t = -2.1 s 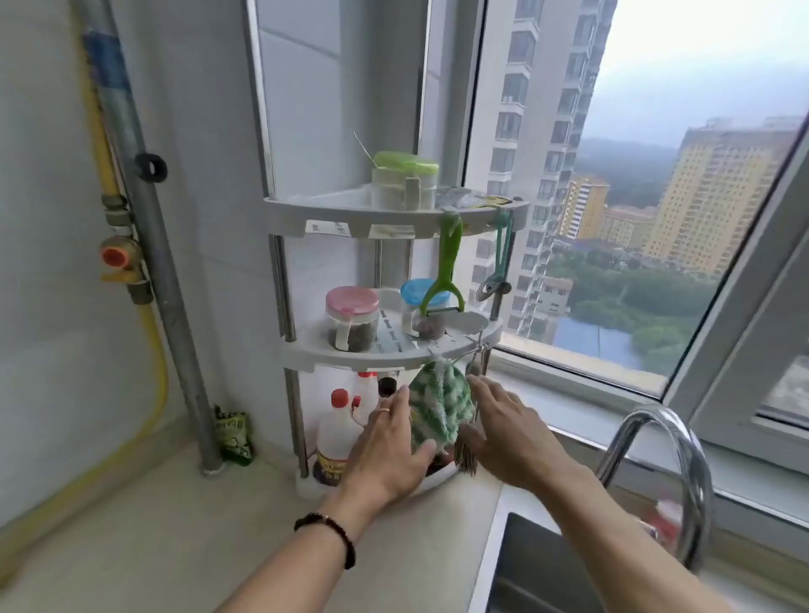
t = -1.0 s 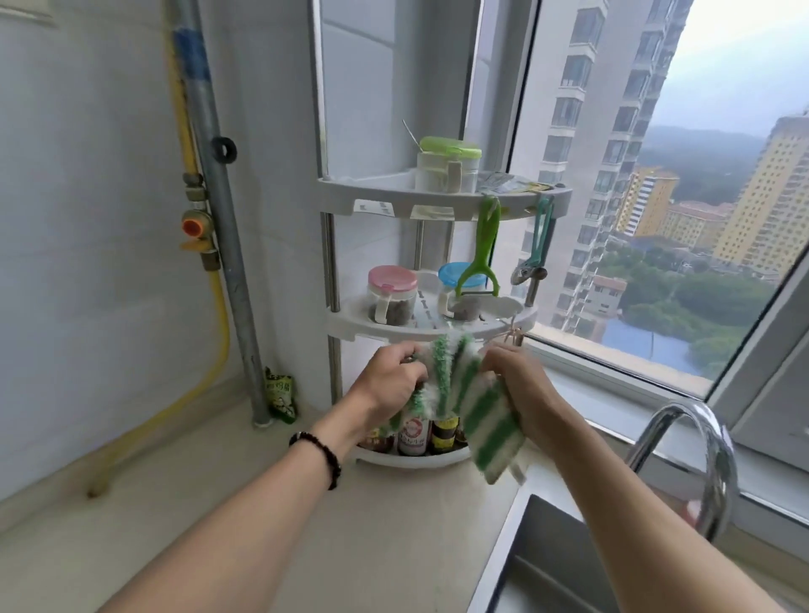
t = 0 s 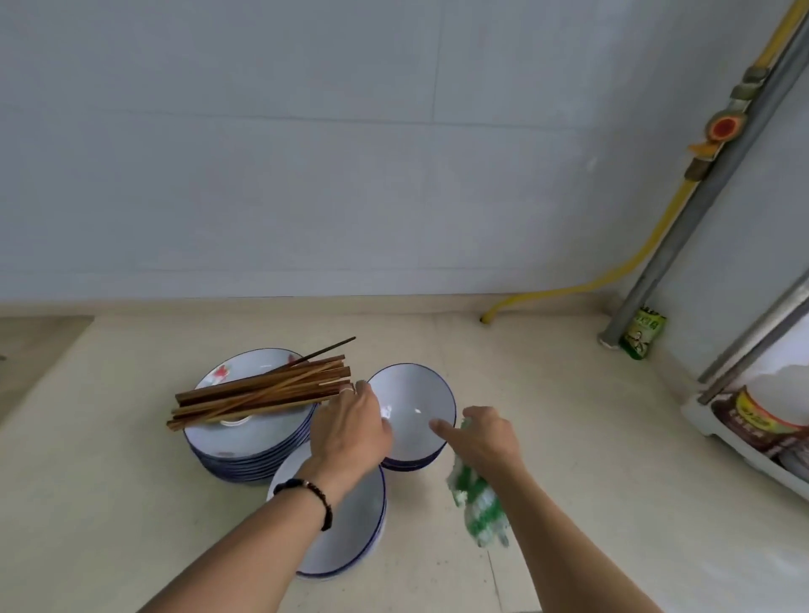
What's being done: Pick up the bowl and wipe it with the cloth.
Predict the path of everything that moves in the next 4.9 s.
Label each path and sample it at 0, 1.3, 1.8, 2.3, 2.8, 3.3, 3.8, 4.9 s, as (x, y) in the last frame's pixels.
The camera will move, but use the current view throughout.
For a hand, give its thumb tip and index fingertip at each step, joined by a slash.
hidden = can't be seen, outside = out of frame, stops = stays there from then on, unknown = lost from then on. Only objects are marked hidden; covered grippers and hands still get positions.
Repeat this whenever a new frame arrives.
green and white striped cloth: (479, 499) outside outside outside outside outside outside outside
white bowl with blue rim: (411, 409) (790, 495) outside outside outside outside outside outside
left hand: (381, 408)/(365, 393) (698, 421)/(697, 434) outside outside outside outside outside outside
right hand: (432, 420)/(462, 414) outside outside outside outside outside outside outside

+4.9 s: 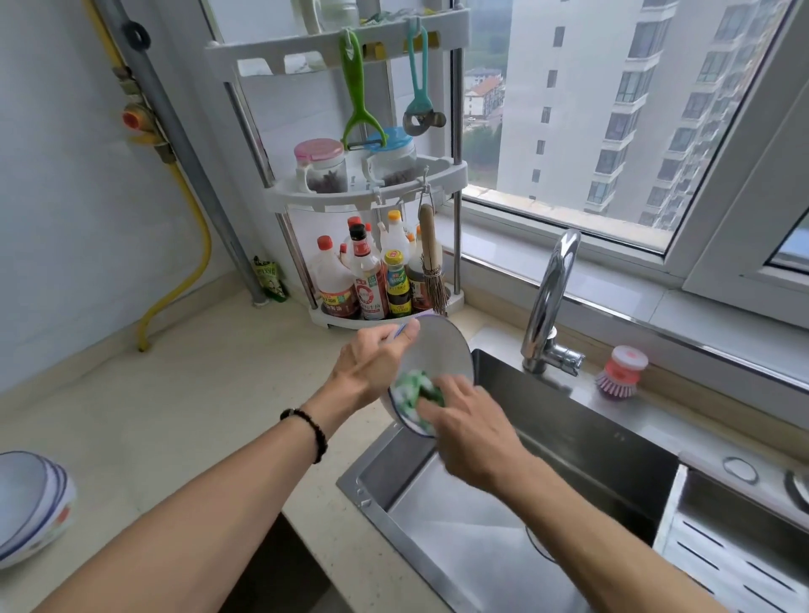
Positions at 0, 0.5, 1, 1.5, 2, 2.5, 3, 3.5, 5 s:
green and white striped cloth: (416, 394) (397, 378) (423, 376) (420, 385) (411, 391) (409, 382) (396, 384) (403, 394) (421, 379)
white bowl with blue rim: (427, 373) (423, 359) (434, 355) (439, 363) (421, 370) (418, 365) (425, 359) (426, 359) (433, 360)
left hand: (417, 318)/(398, 357) (397, 327)/(407, 327) (412, 311)/(418, 324) (421, 315)/(423, 339) (415, 312)/(414, 340) (414, 313)/(413, 338) (415, 306)/(415, 326) (406, 348)/(401, 321) (414, 313)/(422, 321)
right hand: (443, 438)/(429, 419) (413, 414)/(401, 401) (436, 412)/(430, 397) (393, 458)/(433, 418) (454, 445)/(432, 414) (431, 440)/(404, 387) (417, 434)/(396, 391) (414, 421)/(389, 395) (452, 417)/(417, 370)

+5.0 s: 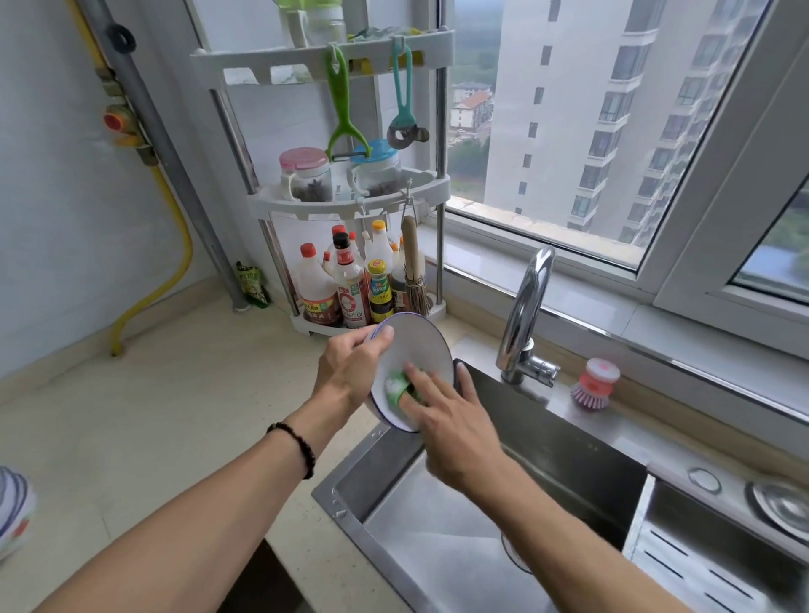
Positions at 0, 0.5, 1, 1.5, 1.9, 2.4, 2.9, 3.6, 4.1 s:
green and white striped cloth: (398, 389) (378, 386) (356, 386) (381, 379) (380, 421) (402, 406) (424, 374) (441, 419) (405, 390)
white bowl with blue rim: (410, 370) (389, 352) (383, 361) (374, 381) (378, 382) (400, 378) (386, 389) (402, 390) (384, 368)
left hand: (392, 324)/(400, 331) (377, 343)/(374, 331) (361, 337)/(367, 338) (361, 353)/(362, 361) (360, 354)/(361, 364) (399, 418)/(386, 372) (409, 410)/(392, 409) (422, 399)/(416, 393) (416, 380)/(406, 380)
right hand: (428, 427)/(395, 380) (404, 409)/(386, 411) (348, 464)/(351, 406) (406, 437)/(379, 367) (409, 431)/(383, 421) (413, 423)/(409, 416) (404, 378)/(407, 367) (432, 335)/(410, 351) (407, 330)/(396, 328)

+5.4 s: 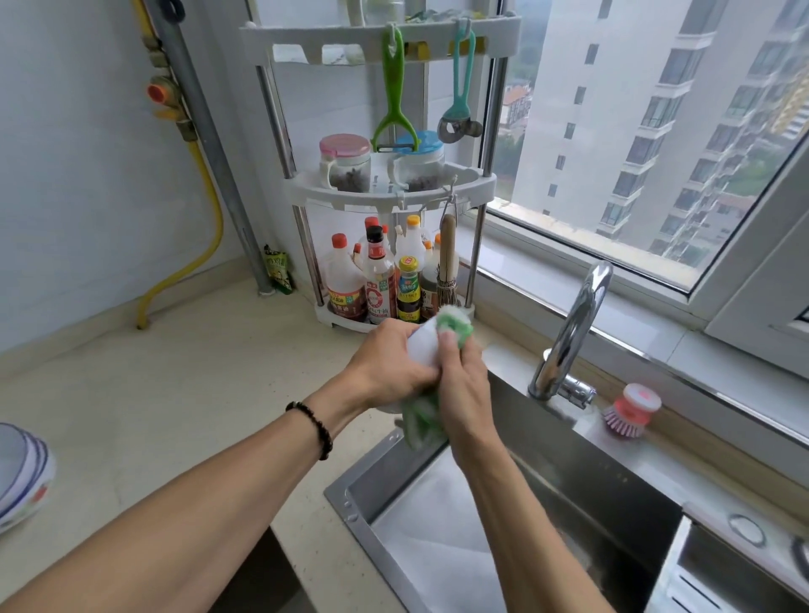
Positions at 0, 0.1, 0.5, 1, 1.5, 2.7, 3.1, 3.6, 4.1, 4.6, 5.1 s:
green and white striped cloth: (432, 392) (458, 400) (469, 429) (433, 392) (477, 424) (458, 397) (480, 410) (447, 380) (407, 356) (298, 398) (249, 456)
white bowl with blue rim: (420, 360) (431, 368) (402, 406) (409, 371) (434, 367) (428, 363) (414, 373) (421, 355) (366, 342) (263, 347) (191, 429)
left hand: (451, 372)/(442, 362) (458, 384)/(453, 365) (442, 415)/(435, 393) (433, 393)/(438, 378) (454, 400)/(448, 365) (444, 397)/(441, 363) (448, 388)/(443, 366) (443, 382)/(441, 373) (407, 333)/(391, 325) (295, 324)/(269, 320) (229, 444)/(212, 428)
right hand: (448, 324)/(432, 330) (463, 329)/(428, 339) (446, 322)/(431, 348) (431, 329)/(417, 335) (472, 328)/(424, 345) (460, 308)/(433, 321) (458, 298)/(437, 325) (445, 308)/(425, 324) (415, 298)/(391, 307) (319, 341)/(288, 378) (263, 371)/(237, 378)

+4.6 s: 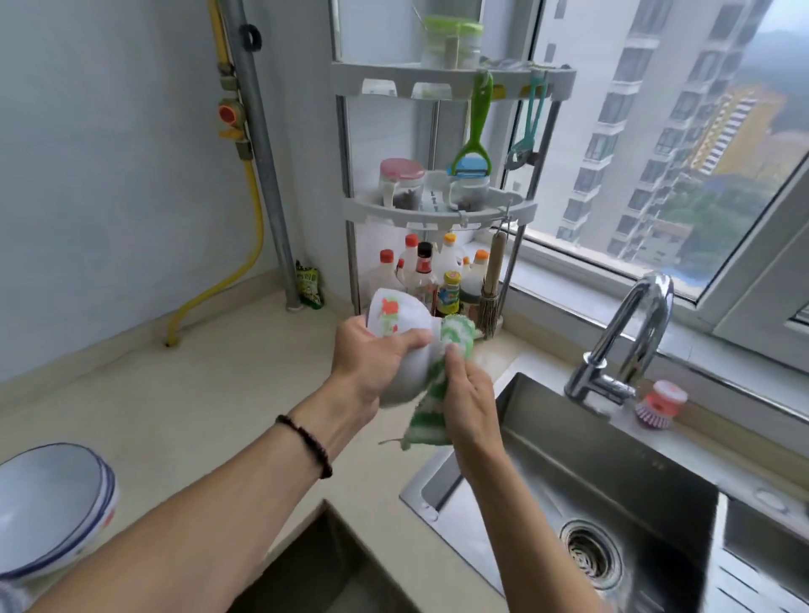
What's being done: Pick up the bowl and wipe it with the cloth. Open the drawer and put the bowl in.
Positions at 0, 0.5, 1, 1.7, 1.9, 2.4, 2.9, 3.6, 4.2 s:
green and white striped cloth: (439, 392) (410, 445) (344, 595) outside outside outside outside hidden hidden
white bowl with blue rim: (402, 346) (357, 437) outside outside outside outside outside hidden hidden
left hand: (432, 325)/(408, 322) (406, 431)/(394, 417) outside outside outside unknown
right hand: (450, 340)/(430, 374) (421, 365)/(387, 374) (319, 533)/(300, 546) outside outside outside outside unknown

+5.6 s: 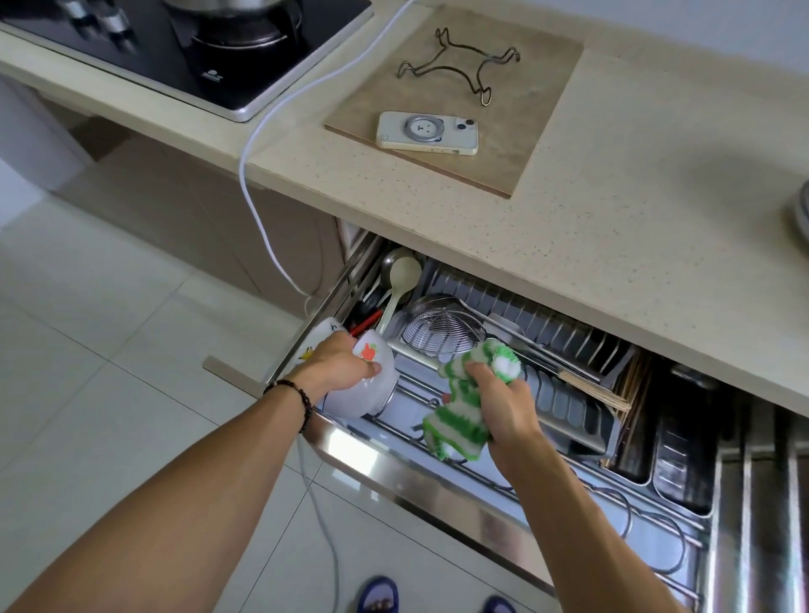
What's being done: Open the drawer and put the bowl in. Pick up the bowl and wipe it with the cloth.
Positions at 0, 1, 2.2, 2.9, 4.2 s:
green and white striped cloth: (465, 404) (524, 378) outside outside outside
white bowl with blue rim: (362, 377) (365, 360) hidden hidden hidden
left hand: (381, 366)/(366, 362) (519, 323)/(520, 325) outside outside outside
right hand: (463, 370)/(461, 374) (524, 364)/(509, 342) outside outside outside

